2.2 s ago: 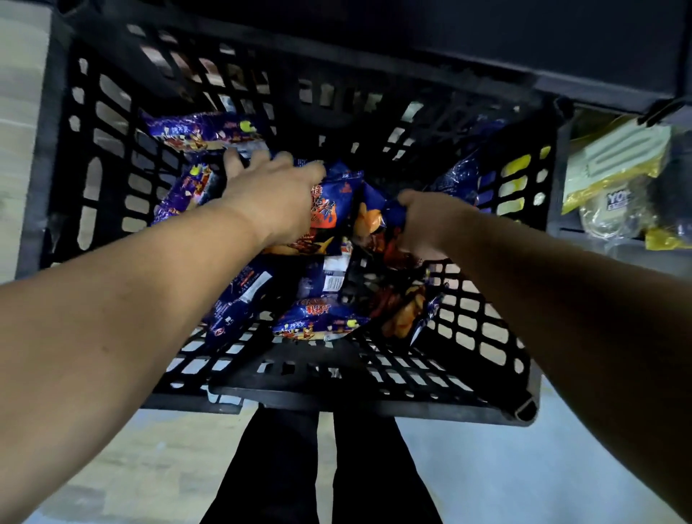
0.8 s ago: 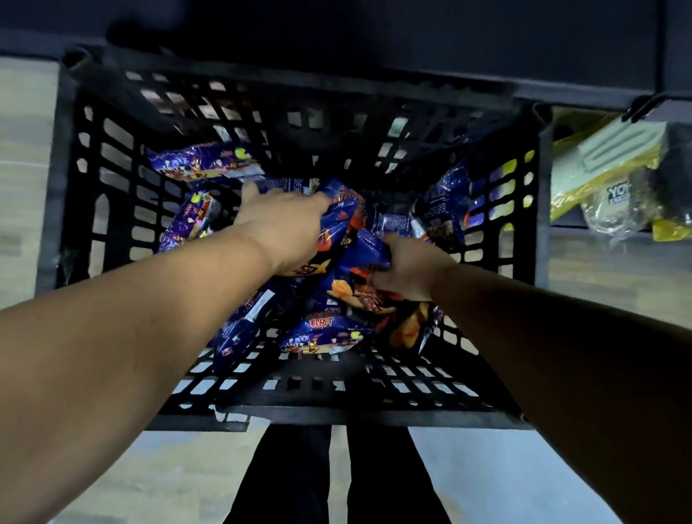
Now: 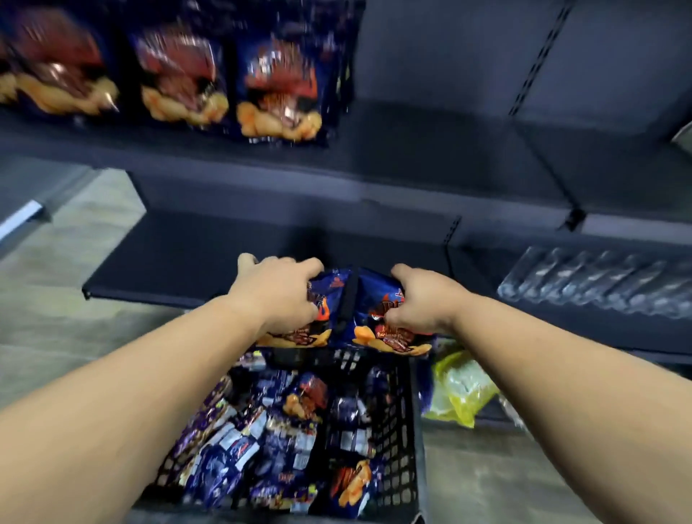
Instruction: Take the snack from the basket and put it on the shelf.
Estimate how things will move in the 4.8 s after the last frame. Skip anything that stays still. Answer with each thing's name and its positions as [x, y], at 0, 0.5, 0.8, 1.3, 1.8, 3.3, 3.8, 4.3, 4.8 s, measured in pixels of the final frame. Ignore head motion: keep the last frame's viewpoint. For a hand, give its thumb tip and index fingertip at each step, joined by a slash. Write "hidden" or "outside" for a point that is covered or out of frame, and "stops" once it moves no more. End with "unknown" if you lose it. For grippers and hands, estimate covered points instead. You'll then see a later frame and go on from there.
blue chip bag: [311, 311] [332, 175] [356, 105] [409, 47] [387, 76] [389, 75] [402, 41] [385, 50] [385, 50]
blue chip bag: [387, 316] [435, 196] [475, 142] [514, 85] [463, 83] [438, 81] [450, 57] [457, 61] [457, 61]
left hand: [315, 297]/[321, 269] [332, 140]/[345, 94] [356, 51]/outside [453, 2]/outside [413, 34]/[416, 10] [407, 44]/outside [438, 33]/[425, 14] [389, 89]/[381, 60] [361, 251]/[354, 235]
right hand: [385, 313]/[389, 283] [445, 180]/[447, 143] [488, 111]/[502, 62] [514, 57]/[539, 17] [467, 61]/[477, 28] [448, 49]/[464, 14] [443, 33]/outside [407, 81]/[436, 68] [377, 243]/[394, 241]

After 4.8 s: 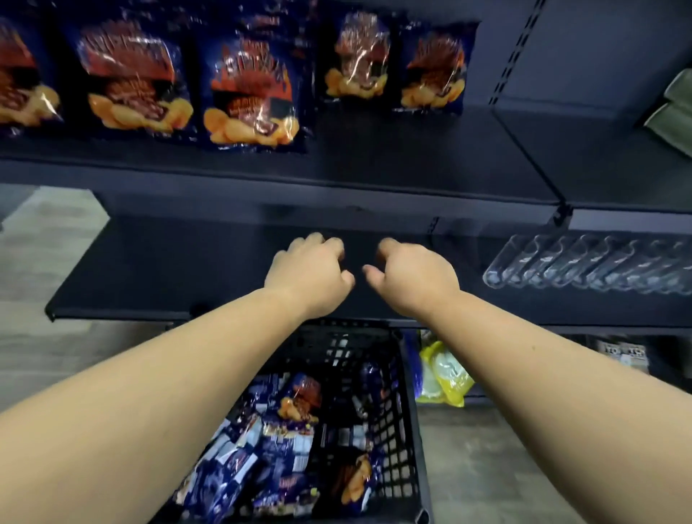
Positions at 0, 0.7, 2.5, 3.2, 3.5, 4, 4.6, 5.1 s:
blue chip bag: [285, 448] [285, 448] [285, 443] [296, 447] [295, 439] [298, 412] [297, 426] [270, 405]
blue chip bag: [355, 480] [355, 480] [340, 475] [338, 469] [336, 452] [329, 413] [327, 410] [308, 392]
left hand: [349, 268]/[340, 250] [305, 381]/[296, 367] [284, 423]/[291, 423] [295, 433]/[309, 424] [297, 421]/[303, 418] [299, 385]/[301, 389] [302, 432]/[291, 399] [279, 401]/[261, 377]
right hand: [365, 259]/[381, 253] [336, 376]/[347, 365] [345, 488]/[342, 479] [342, 473]/[343, 480] [342, 450]/[329, 443] [329, 406]/[337, 404] [323, 420]/[333, 406] [320, 402]/[318, 378]

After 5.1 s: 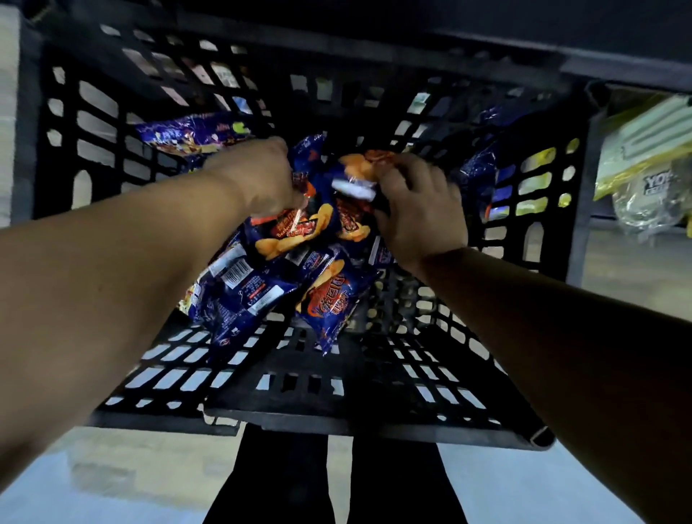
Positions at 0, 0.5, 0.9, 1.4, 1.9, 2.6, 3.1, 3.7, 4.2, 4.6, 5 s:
blue chip bag: [292, 205] [298, 212] [296, 217] [295, 219] [312, 182] hidden hidden hidden hidden hidden hidden
blue chip bag: [362, 194] [367, 198] [359, 227] [362, 228] [409, 201] outside hidden hidden hidden hidden hidden
left hand: [309, 200]/[276, 153] [310, 208]/[280, 163] [310, 216]/[288, 170] [303, 216]/[300, 180] [317, 174]/[311, 111] unknown
right hand: [380, 211]/[381, 168] [382, 209]/[384, 192] [367, 224]/[367, 198] [362, 238]/[354, 173] [421, 208]/[417, 150] unknown

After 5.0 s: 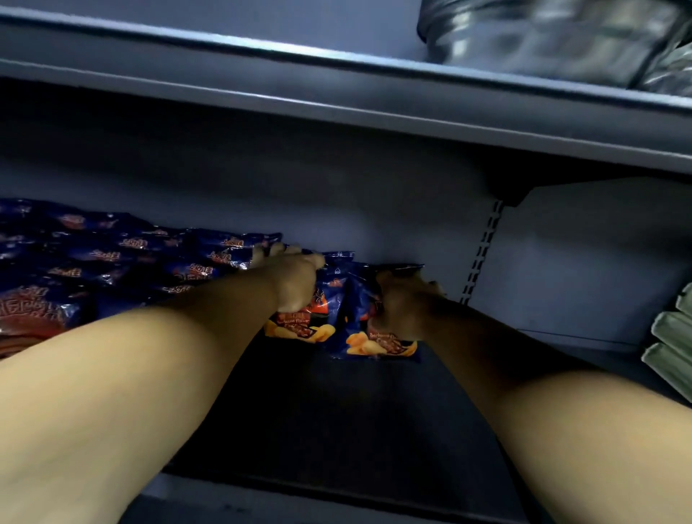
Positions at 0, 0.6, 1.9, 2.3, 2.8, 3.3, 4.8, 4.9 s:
blue chip bag: [308, 309] [310, 304] [320, 290] stops
blue chip bag: [378, 322] [372, 319] [397, 308] stops
left hand: [286, 290]/[319, 260] [294, 281]/[323, 238] [194, 505]/[205, 432] outside outside outside outside outside
right hand: [367, 320]/[374, 280] [359, 312]/[374, 271] [224, 488]/[273, 426] outside outside outside outside outside

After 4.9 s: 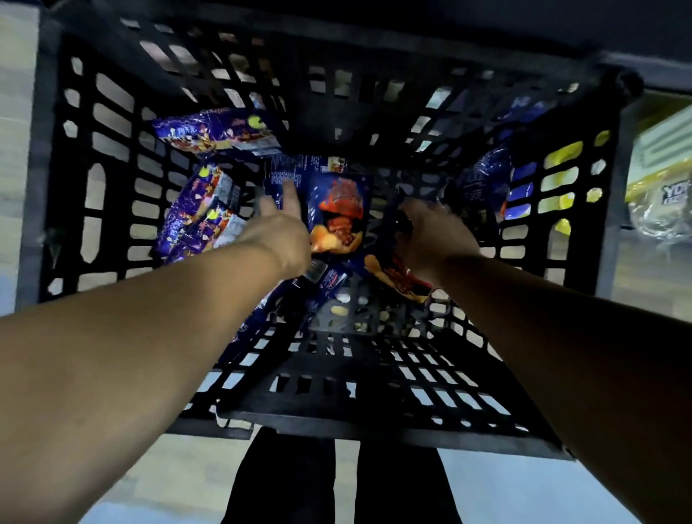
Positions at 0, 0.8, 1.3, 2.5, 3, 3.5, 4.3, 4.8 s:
blue chip bag: [336, 214] [361, 229] [354, 242] [397, 62] hidden hidden hidden hidden
blue chip bag: [398, 263] [384, 298] [378, 304] [657, 139] hidden hidden hidden hidden
left hand: [294, 261]/[281, 183] [337, 224]/[361, 173] [354, 241]/[354, 199] [415, 62]/outside unknown
right hand: [399, 230]/[398, 204] [373, 286]/[392, 248] [373, 299]/[387, 246] [612, 129]/outside unknown

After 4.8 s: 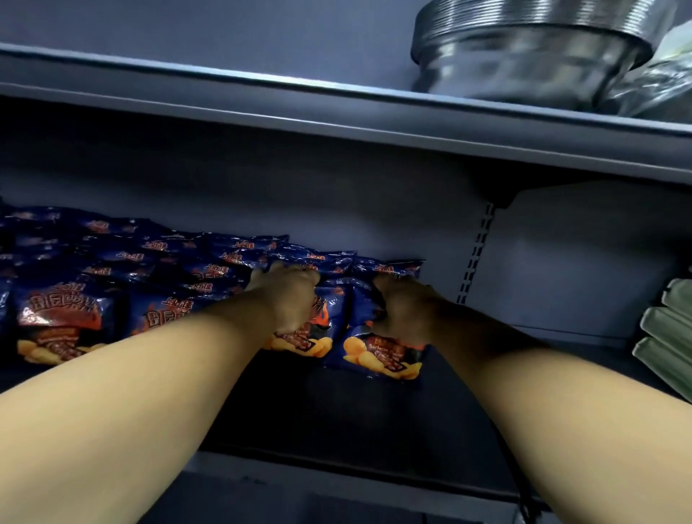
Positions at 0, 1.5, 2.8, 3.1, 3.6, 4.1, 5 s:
blue chip bag: [310, 321] [294, 330] hidden hidden hidden hidden hidden
blue chip bag: [384, 335] [365, 336] [364, 381] hidden hidden hidden hidden
left hand: [302, 310]/[314, 277] [300, 326]/[291, 285] outside outside outside outside outside
right hand: [365, 328]/[372, 301] [325, 333]/[347, 281] outside outside outside outside outside

